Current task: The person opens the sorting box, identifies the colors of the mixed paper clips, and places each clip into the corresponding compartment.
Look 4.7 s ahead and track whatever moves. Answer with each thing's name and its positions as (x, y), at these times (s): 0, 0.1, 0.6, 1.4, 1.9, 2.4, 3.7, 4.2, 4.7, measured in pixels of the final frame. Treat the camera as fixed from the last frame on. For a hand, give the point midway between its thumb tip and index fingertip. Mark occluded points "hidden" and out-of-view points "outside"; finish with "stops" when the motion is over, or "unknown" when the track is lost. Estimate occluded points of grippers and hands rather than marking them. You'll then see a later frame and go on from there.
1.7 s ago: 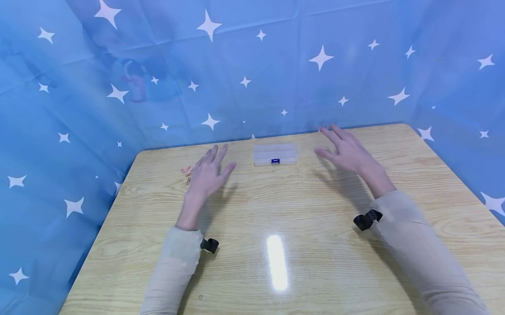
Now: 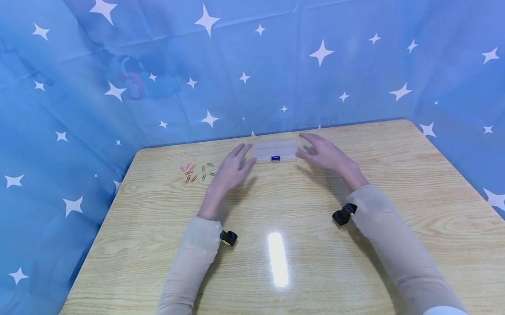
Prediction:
left hand: (260, 151) (261, 151) (267, 152) (275, 157) stops

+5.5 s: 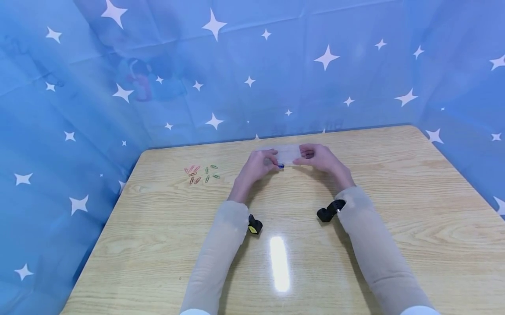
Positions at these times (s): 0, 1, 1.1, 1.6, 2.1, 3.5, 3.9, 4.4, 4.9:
left hand: (286, 167) (280, 160) (279, 160) (274, 158) (272, 156) (271, 150) (267, 146) (262, 144) (262, 149)

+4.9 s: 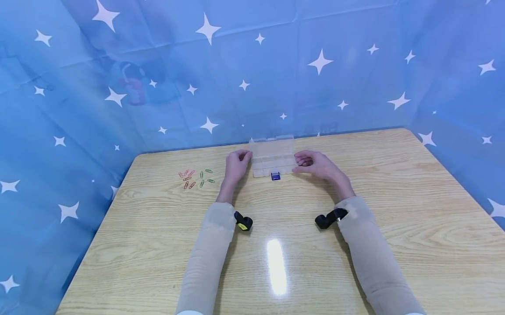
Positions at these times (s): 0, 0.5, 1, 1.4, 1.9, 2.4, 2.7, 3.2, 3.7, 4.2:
left hand: (257, 152) (258, 153) (258, 154) (258, 154) (257, 156) (257, 160) (257, 161) (257, 163) (252, 165) (241, 168)

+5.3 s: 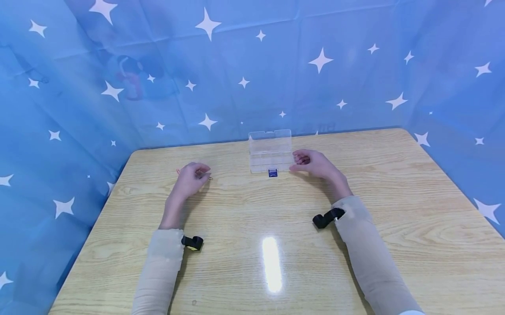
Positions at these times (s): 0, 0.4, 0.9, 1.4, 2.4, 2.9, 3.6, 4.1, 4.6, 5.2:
green paper clip: (209, 178) (209, 178) (209, 179) (209, 176) (223, 165) (231, 160) (243, 157) (249, 155) (255, 157) (256, 163)
left hand: (215, 172) (213, 178) (213, 180) (214, 177) (228, 165) (236, 160) (247, 158) (251, 156) (259, 158) (261, 162)

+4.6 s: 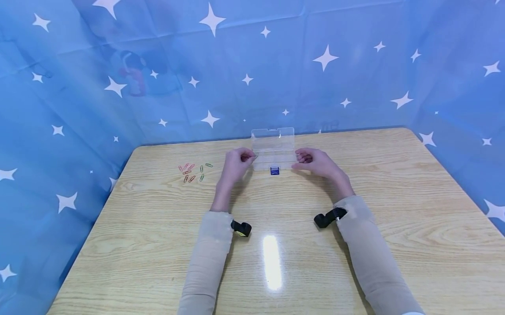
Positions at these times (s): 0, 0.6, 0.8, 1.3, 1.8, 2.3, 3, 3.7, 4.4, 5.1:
left hand: (261, 157) (263, 160) (264, 160) (262, 159) (259, 158) (251, 159) (237, 163) (221, 168) (214, 170) (207, 175)

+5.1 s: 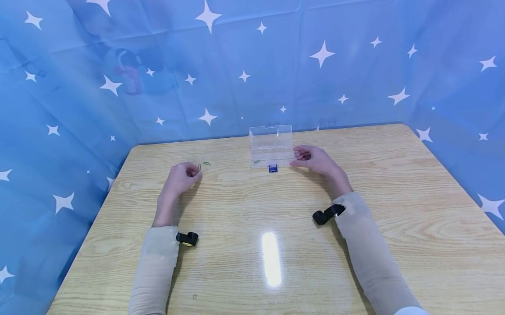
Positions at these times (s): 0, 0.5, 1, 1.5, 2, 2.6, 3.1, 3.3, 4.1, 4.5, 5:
green paper clip: hidden (199, 175) (200, 174) (204, 171) (214, 164) (231, 155) (241, 152) (243, 152) (254, 157) (257, 158) (257, 160)
left hand: (205, 173) (204, 175) (205, 175) (208, 171) (219, 164) (236, 156) (245, 154) (247, 153) (257, 157) stops

